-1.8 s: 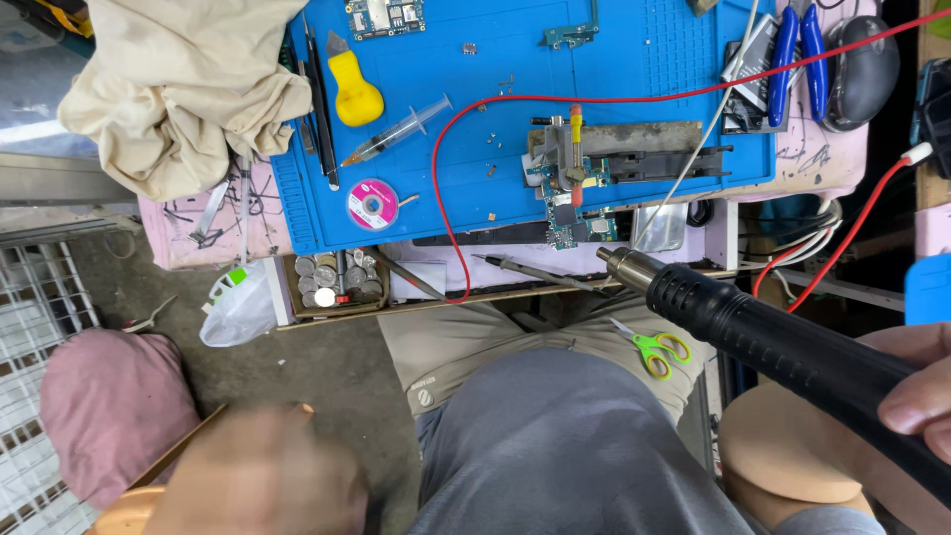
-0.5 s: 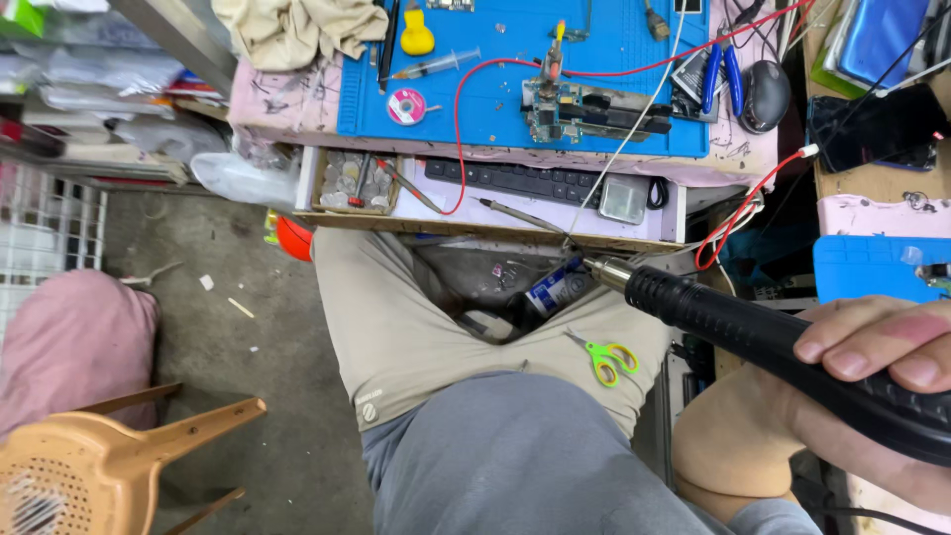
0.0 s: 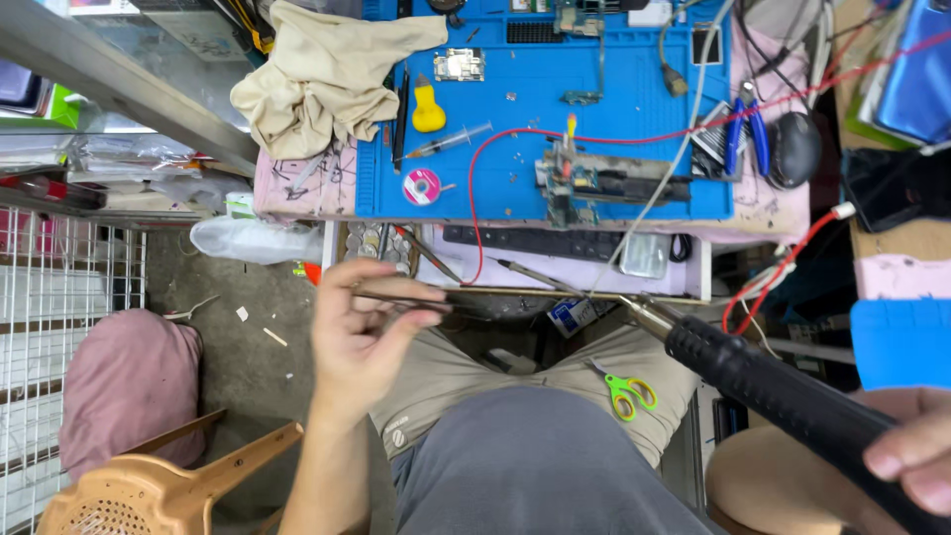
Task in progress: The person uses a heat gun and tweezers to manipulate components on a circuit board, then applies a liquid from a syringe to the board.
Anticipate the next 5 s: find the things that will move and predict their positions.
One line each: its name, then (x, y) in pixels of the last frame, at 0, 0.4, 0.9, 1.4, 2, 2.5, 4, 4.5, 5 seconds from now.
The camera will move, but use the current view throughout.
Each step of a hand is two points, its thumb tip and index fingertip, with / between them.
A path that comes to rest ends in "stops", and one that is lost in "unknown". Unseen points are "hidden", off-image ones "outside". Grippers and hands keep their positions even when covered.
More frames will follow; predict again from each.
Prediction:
black heat gun: (788, 398) (782, 406) (777, 413) (738, 370) (731, 382) (723, 375) (722, 376) (718, 365) (714, 355)
black tweezers: (401, 300) (461, 240) (460, 237) (502, 263) (507, 272) stops
left hand: (426, 312)/(386, 267) (462, 249)/(442, 238) (473, 246)/(441, 226) (513, 273)/(476, 253) (520, 281)/(484, 261) (519, 280)/(482, 262) (520, 280)/(486, 261) stops

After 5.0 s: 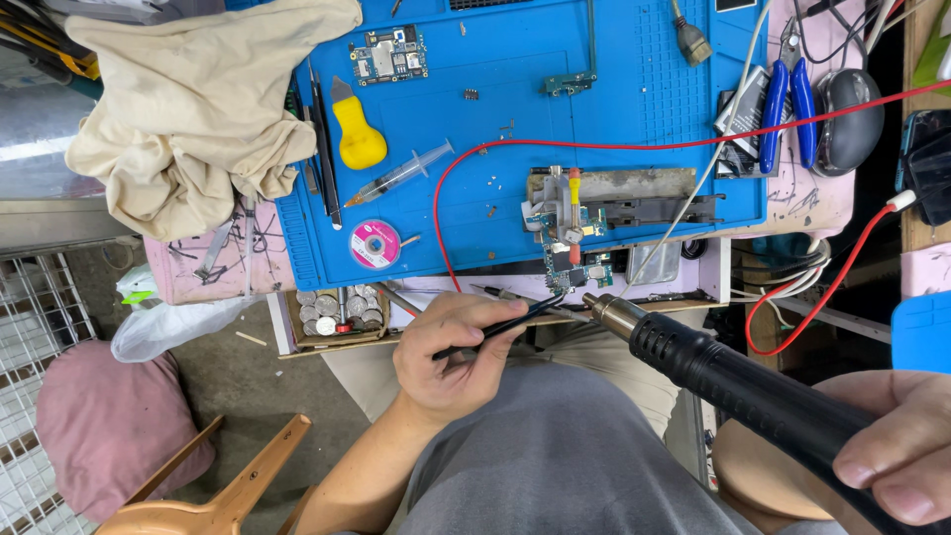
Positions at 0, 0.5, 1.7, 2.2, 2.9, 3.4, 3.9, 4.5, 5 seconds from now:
black tweezers: (499, 327) (501, 327) (421, 302) (430, 270) (501, 319) (502, 318) (501, 317) (498, 317) (444, 284)
left hand: (515, 329)/(471, 326) (516, 329)/(474, 327) (447, 300)/(395, 305) (444, 272)/(404, 272) (519, 321)/(474, 320) (521, 319)/(479, 319) (517, 318)/(476, 320) (516, 317)/(472, 320) (462, 285)/(420, 286)
right hand: (879, 476)/(879, 488) (877, 478)/(875, 490) (859, 469)/(890, 476) (884, 476)/(900, 482) (911, 492)/(905, 497) (884, 488)/(898, 488) (898, 482)/(899, 485) (898, 478)/(892, 486) (888, 469)/(898, 481)

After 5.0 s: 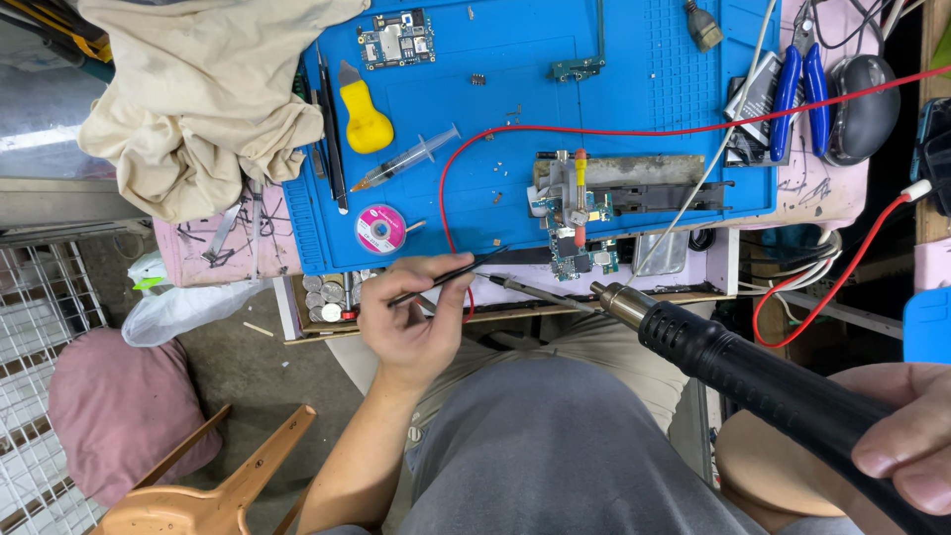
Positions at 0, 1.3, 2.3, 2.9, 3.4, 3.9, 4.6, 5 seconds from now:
black heat gun: (765, 383) (766, 385) (751, 373) (751, 370) (751, 369) (748, 371) (762, 372) (773, 372)
black tweezers: (447, 276) (501, 308) (501, 307) (500, 307) (500, 308) (500, 308) (454, 267) (472, 304)
left hand: (465, 278)/(423, 278) (516, 308)/(474, 308) (517, 307)/(474, 309) (517, 307)/(474, 308) (515, 308)/(476, 310) (517, 307)/(473, 310) (466, 265)/(431, 268) (488, 304)/(438, 305)
right hand: (892, 462)/(902, 475) (887, 436)/(881, 453) (870, 432)/(878, 446) (866, 425)/(876, 437) (863, 424)/(874, 431) (859, 427)/(870, 432) (847, 431)/(876, 434) (866, 419)/(889, 415)

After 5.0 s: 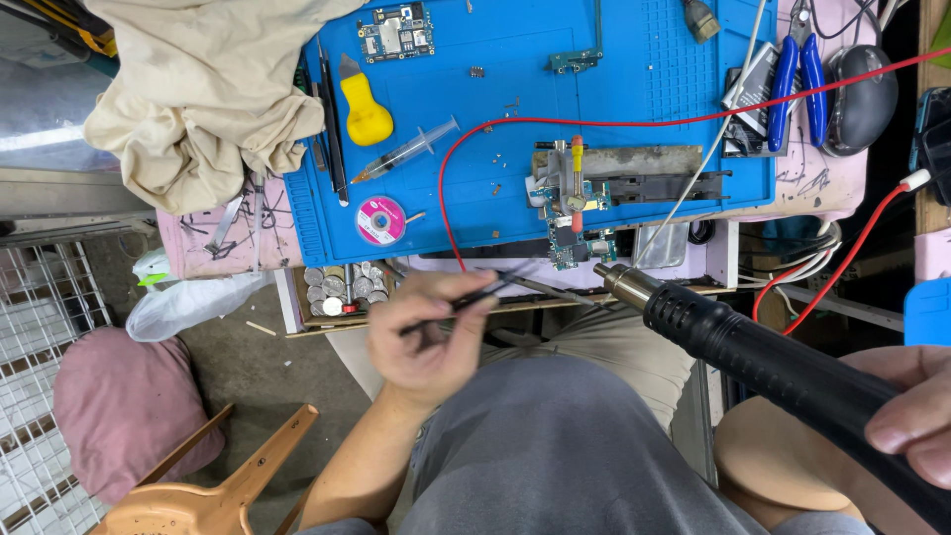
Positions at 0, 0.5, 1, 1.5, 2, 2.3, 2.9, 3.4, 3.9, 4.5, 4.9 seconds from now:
black heat gun: (773, 367) (762, 363) (755, 360) (753, 362) (753, 360) (751, 361) (752, 361) (752, 362) (752, 362) (778, 369) (796, 376)
black tweezers: (470, 299) (501, 299) (500, 298) (501, 297) (501, 298) (501, 298) (500, 299) (501, 300) (501, 301) (435, 258) (412, 276)
left hand: (486, 299)/(436, 299) (518, 299)/(475, 302) (518, 298)/(476, 300) (519, 298)/(477, 300) (520, 297)/(477, 299) (520, 297)/(476, 302) (519, 300)/(476, 302) (517, 297)/(474, 302) (519, 300)/(475, 303) (446, 261)/(408, 263) (439, 274)/(395, 274)
right hand: (867, 414)/(890, 409) (847, 419)/(867, 432) (854, 413)/(878, 428) (854, 415)/(870, 428) (861, 417)/(872, 425) (868, 420)/(872, 426) (880, 424)/(882, 426) (877, 428)/(879, 430) (894, 437)/(888, 428) (948, 468)/(926, 444) outside

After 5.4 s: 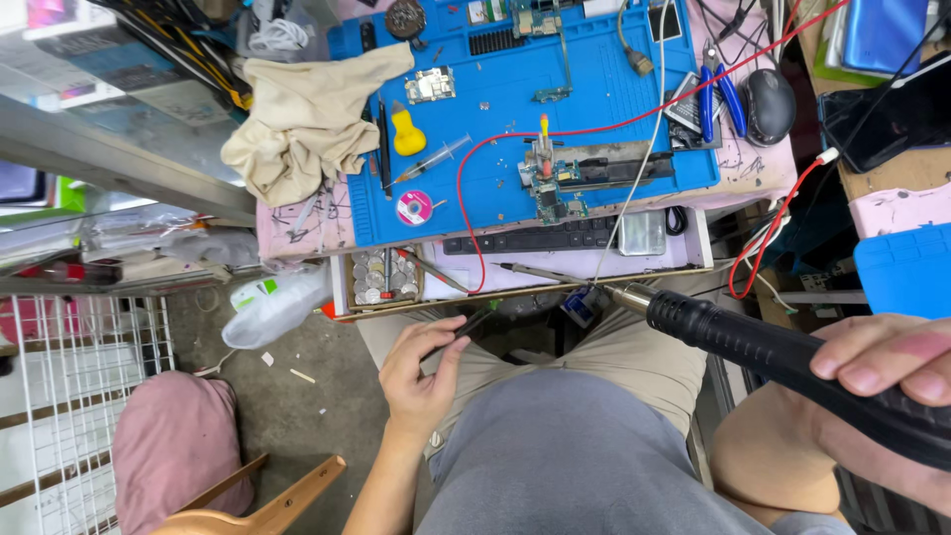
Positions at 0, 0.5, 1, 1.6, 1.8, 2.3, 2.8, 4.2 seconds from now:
black heat gun: (773, 351) (817, 339) (845, 288) (800, 328) (839, 297) (783, 262) (752, 275) (739, 284)
black tweezers: (461, 330) (445, 354) (441, 342) (462, 329) (470, 309) (474, 274) (494, 261) (490, 257)
left hand: (462, 336)/(447, 335) (447, 362)/(440, 358) (442, 354)/(444, 332) (452, 343)/(443, 329) (460, 327)/(454, 314) (470, 290)/(460, 279) (493, 273)/(492, 262) (504, 267)/(465, 230)
right hand: outside/(914, 388) outside outside outside/(877, 303) outside outside/(909, 246) outside/(895, 291) (865, 322)/(862, 338)

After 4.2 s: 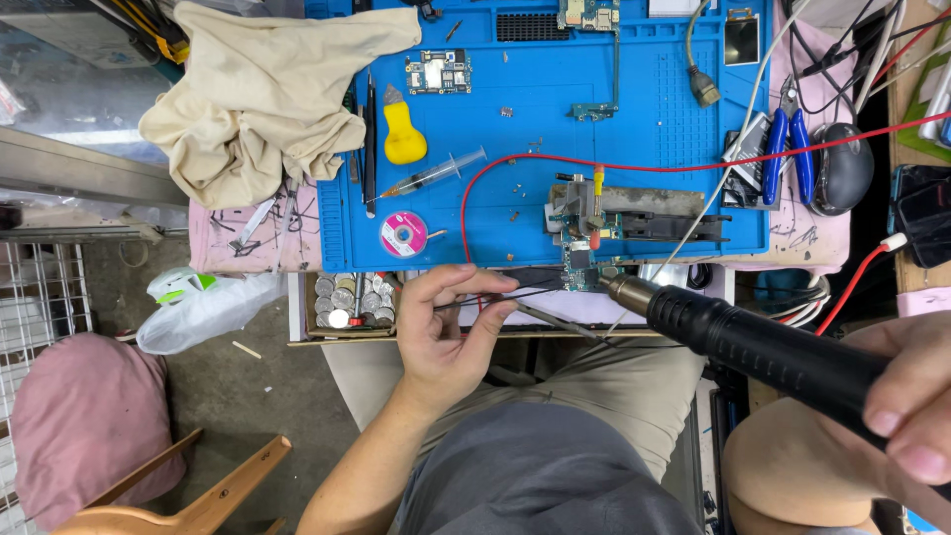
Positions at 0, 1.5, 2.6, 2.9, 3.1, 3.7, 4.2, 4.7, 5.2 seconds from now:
black heat gun: (773, 355) (762, 354) (765, 351) (790, 370) (777, 363) (785, 369) (777, 372) (756, 369) (756, 371)
black tweezers: (493, 299) (508, 302) (504, 302) (437, 281) (416, 274) (441, 268) (459, 280) (450, 278) (451, 277)
left hand: (508, 308)/(467, 267) (519, 308)/(489, 285) (512, 308)/(479, 296) (446, 290)/(397, 275) (425, 282)/(384, 268) (443, 279)/(436, 261) (461, 286)/(454, 272) (459, 281)/(451, 268) (462, 276)/(452, 263)
right hand: (921, 435)/(909, 447) (827, 397)/(879, 418) (906, 432)/(903, 435) outside (944, 412)/outside (923, 425)/(936, 410) (889, 429)/(890, 401) (854, 422)/(859, 444) (849, 410)/(853, 440)

